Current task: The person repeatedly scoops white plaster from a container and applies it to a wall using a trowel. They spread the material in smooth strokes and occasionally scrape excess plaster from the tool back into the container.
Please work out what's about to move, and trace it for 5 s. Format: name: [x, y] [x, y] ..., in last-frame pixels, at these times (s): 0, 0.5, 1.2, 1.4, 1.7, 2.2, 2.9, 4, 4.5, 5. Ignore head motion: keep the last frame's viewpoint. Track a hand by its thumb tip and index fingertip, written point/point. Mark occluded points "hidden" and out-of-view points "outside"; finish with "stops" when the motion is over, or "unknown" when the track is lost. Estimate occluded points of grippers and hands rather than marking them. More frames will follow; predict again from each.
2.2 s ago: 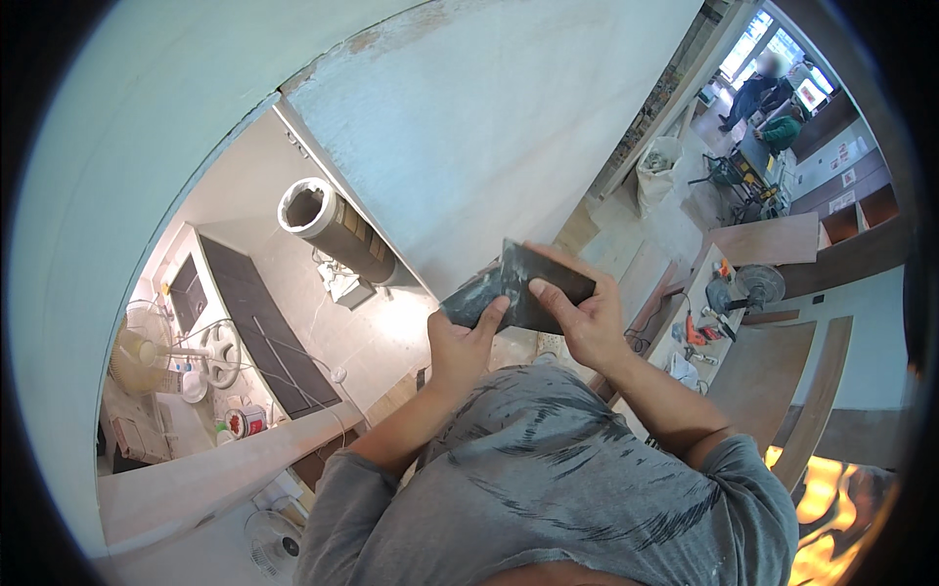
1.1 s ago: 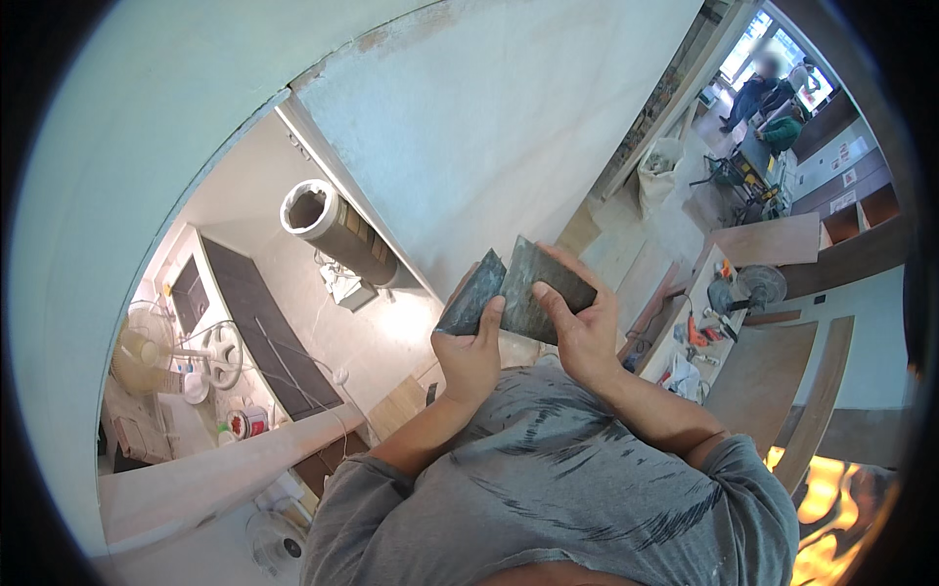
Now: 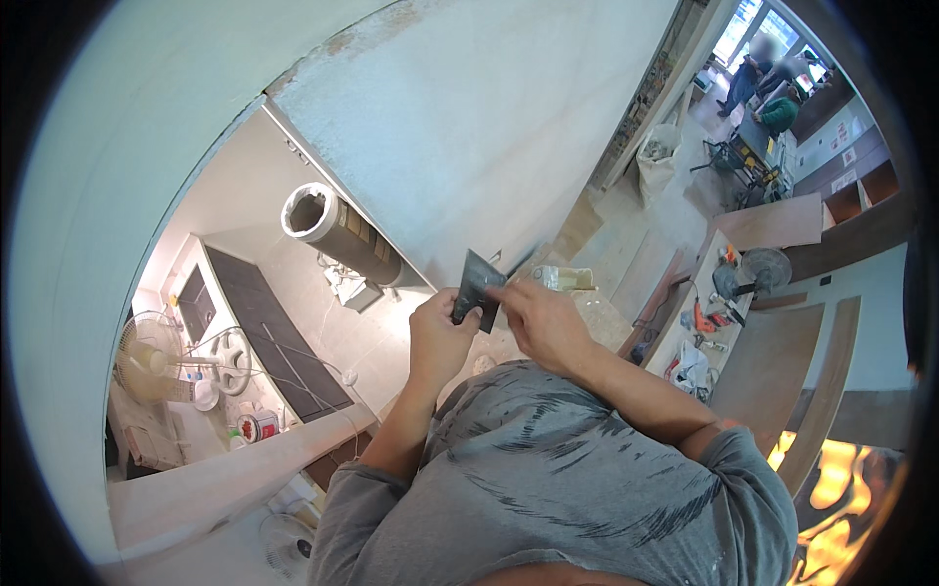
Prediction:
dark rectangular metal scraper: [475, 287] [413, 313] [494, 310] [530, 335] [547, 338] [495, 291] [528, 265] [577, 234] [559, 274] [548, 298]
dark rectangular metal scraper: [519, 264] [502, 296] [559, 235] [572, 242] [599, 228] [577, 301] [721, 311] [747, 337] [660, 322] [611, 316]
left hand: [475, 313]/[470, 300] [413, 300]/[441, 291] [481, 283]/[502, 293] [512, 294]/[531, 301] [534, 309]/[557, 311] [485, 271]/[487, 271] [521, 251]/[511, 240] [568, 219]/[560, 219] [552, 262]/[553, 266] [545, 289]/[545, 293]
right hand: [520, 305]/[505, 285] [528, 318]/[488, 316] [565, 229]/[553, 218] [581, 220]/[559, 226] [608, 225]/[582, 230] [582, 282]/[562, 278] [720, 300]/[710, 295] [748, 353]/[737, 354] [642, 309]/[644, 305] [581, 306]/[584, 298]

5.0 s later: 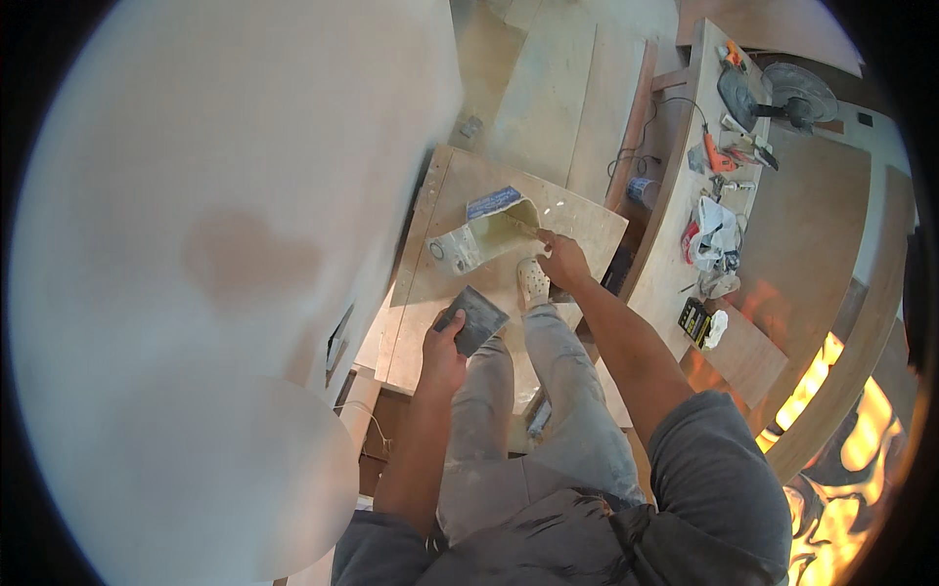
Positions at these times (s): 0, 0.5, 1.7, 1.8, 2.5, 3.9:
dark rectangular metal scraper: [472, 319] [463, 297] [486, 251] [486, 251] [485, 251] [501, 441]
dark rectangular metal scraper: [594, 297] [518, 279] hidden hidden hidden [614, 358]
long wooden stirring stick: [534, 231] [513, 235] [541, 298] [540, 297] [546, 296] hidden
left hand: [460, 310]/[464, 303] [452, 291]/[456, 285] [467, 243]/[474, 237] [467, 243]/[476, 238] [473, 244]/[478, 243] [428, 448]/[463, 402]
right hand: [538, 255]/[539, 232] [505, 230]/[511, 227] [576, 318]/[572, 308] [574, 318]/[570, 308] [581, 313]/[575, 308] [624, 361]/[615, 340]

